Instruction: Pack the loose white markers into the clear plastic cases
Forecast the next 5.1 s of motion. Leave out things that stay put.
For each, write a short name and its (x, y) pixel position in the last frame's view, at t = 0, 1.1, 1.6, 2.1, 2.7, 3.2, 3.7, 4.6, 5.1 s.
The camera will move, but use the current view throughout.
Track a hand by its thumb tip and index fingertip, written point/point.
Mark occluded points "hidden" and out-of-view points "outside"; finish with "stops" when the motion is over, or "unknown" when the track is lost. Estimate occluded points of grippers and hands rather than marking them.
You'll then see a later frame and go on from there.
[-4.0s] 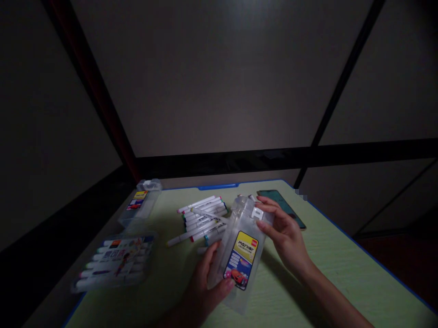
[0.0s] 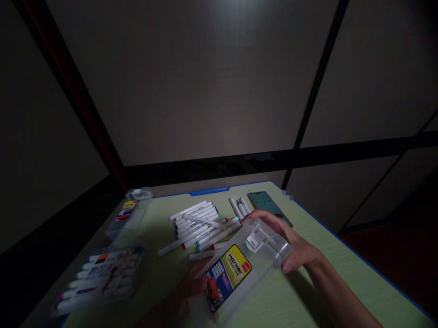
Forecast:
clear plastic marker case with yellow label: (236, 271) (225, 207) (231, 199) (232, 201) (224, 201) (240, 210) (248, 217) (264, 203) (257, 209)
right hand: (291, 277)/(251, 218) (242, 233)/(257, 194) unknown

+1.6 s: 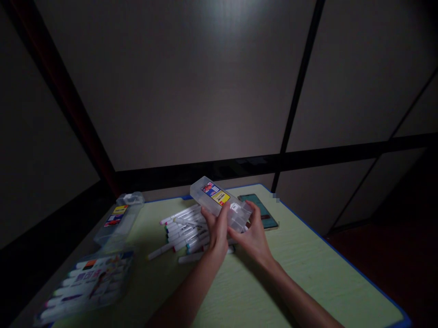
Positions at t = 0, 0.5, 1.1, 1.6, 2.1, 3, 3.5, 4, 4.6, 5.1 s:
clear plastic marker case with yellow label: (220, 202) (221, 204) (212, 204) (227, 213) (235, 219) (252, 206) (246, 212) (241, 219) (238, 221) (239, 222)
left hand: (228, 204)/(213, 202) (223, 202)/(213, 200) (206, 194)/(211, 191) (222, 200)/(224, 199) (229, 203)/(232, 204) (250, 238)/(254, 226) (230, 234)/(233, 226) (220, 223)/(225, 218) (217, 226)/(229, 210) (228, 222)/(231, 210)

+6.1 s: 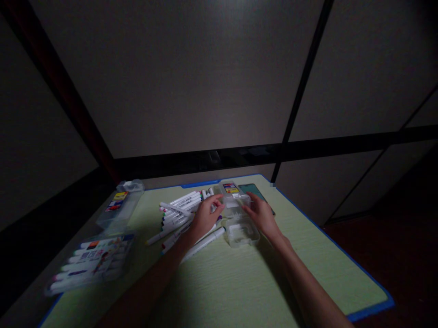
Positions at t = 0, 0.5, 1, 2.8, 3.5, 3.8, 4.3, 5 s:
bunch of white markers: (186, 215) (190, 224) (188, 222) stops
white marker with turquoise cap: hidden (185, 243) (185, 243) (190, 240) (193, 237) (192, 236) (196, 235) (202, 221)
white marker with light blue cap: hidden hidden hidden (194, 245) (198, 240) (198, 239) (201, 237) (206, 225)
white marker with yellow cap: (162, 235) (162, 235) (164, 231) (174, 242) (169, 237) stops
left hand: (222, 205)/(224, 197) (175, 215)/(185, 205) (184, 212)/(186, 204) unknown
right hand: (242, 207)/(242, 193) (249, 199)/(246, 193) (203, 254)/(196, 257) (199, 233)/(200, 219) (196, 258)/(191, 256) (191, 258)/(186, 257) (191, 254)/(188, 253) (200, 231)/(195, 224)

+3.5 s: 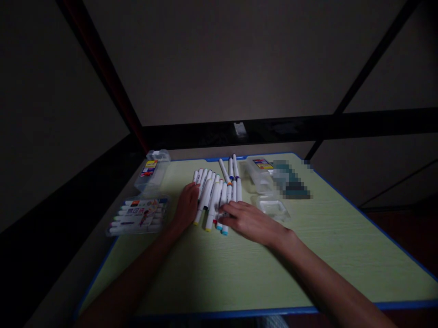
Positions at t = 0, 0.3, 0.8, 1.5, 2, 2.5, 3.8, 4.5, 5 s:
white marker with turquoise cap: (222, 206) (221, 205) (224, 205) (233, 192) (238, 194) (231, 205) (210, 211) (178, 196) (178, 203)
white marker with light blue cap: (227, 210) (227, 209) (229, 207) (237, 197) (243, 200) (237, 210) (217, 208) (189, 191) (188, 196)
left hand: (196, 188)/(201, 186) (196, 188)/(202, 187) (197, 188)/(202, 187) (200, 191)/(204, 184) (202, 190)/(208, 191) (215, 203)/(222, 190) (212, 204)/(217, 200) (185, 191)/(194, 188) (183, 197)/(188, 203)
right hand: (226, 225)/(220, 223) (221, 224)/(215, 223) (220, 220)/(217, 219) (231, 201)/(225, 194) (237, 200)/(231, 192) (228, 217)/(221, 209) (216, 216)/(205, 207) (186, 197)/(178, 196) (195, 207)/(183, 201)

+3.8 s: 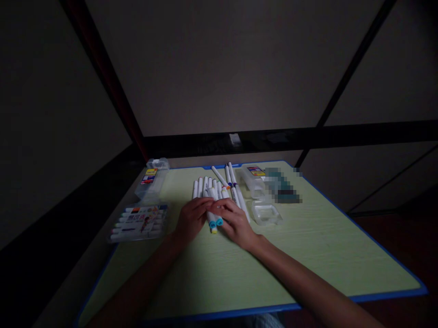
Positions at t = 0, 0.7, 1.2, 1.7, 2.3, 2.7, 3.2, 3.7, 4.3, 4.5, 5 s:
white marker with turquoise cap: (210, 214) (180, 201) (179, 209) (182, 207) stops
white marker with light blue cap: (216, 211) (190, 196) (188, 202) (188, 201) stops
white marker with yellow cap: (204, 207) (204, 207) (204, 207) (204, 207) (204, 207) (204, 207) (213, 211) stops
white marker with yellow cap: (213, 221) (213, 221) (213, 221) (213, 221) (213, 221) (213, 221) (227, 217) (227, 217) (224, 214) (222, 212) (220, 210)
left hand: (211, 208)/(215, 205) (185, 197)/(193, 194) (183, 203)/(187, 209) (183, 203)/(189, 206) (184, 199)/(189, 204) (204, 210)/(208, 211) (217, 222)/(218, 221) (219, 224)/(218, 223) (216, 221)/(223, 219) (215, 220)/(225, 215) (215, 219)/(225, 212)
right hand: (215, 219)/(205, 211) (187, 203)/(179, 202) (194, 212)/(183, 207) (192, 217)/(180, 210) (219, 199)/(212, 193) (237, 207)/(233, 210) (239, 223)/(229, 229) (239, 229)/(226, 233) (232, 227)/(224, 230) (232, 224)/(222, 225) (230, 220)/(219, 218)

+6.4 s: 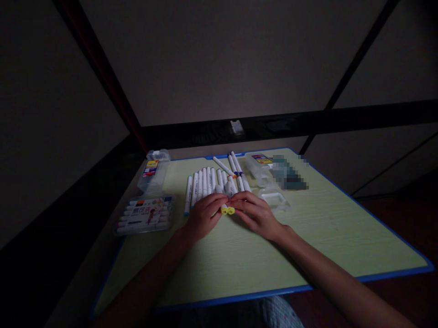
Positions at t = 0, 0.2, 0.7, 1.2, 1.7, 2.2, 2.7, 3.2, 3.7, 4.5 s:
bunch of white markers: (214, 184) (214, 184) (214, 184) (214, 184) (214, 184) (214, 184) (214, 184) (216, 184) (217, 185) (224, 186)
white marker with yellow cap: (222, 200) (222, 200) (221, 200) (221, 201) (221, 201) (221, 200) (194, 184) (186, 182) (190, 183) (202, 191)
white marker with yellow cap: (231, 198) (230, 198) (229, 201) (229, 201) (229, 201) (229, 200) (201, 184) (193, 180) (197, 183) (208, 190)
left hand: (222, 207)/(231, 202) (223, 208)/(232, 203) (221, 206)/(229, 206) (222, 207)/(227, 209) (223, 208)/(228, 208) (221, 208)/(229, 207) (198, 191)/(204, 184) (191, 187)/(194, 179) (194, 190)/(199, 182) (201, 199)/(211, 191)
right hand: (236, 212)/(226, 207) (235, 214)/(227, 209) (235, 218)/(225, 214) (234, 218)/(224, 214) (234, 218)/(224, 214) (234, 218)/(224, 213) (231, 210)/(225, 205) (202, 216)/(199, 196) (199, 213)/(198, 198) (205, 206)/(206, 191)

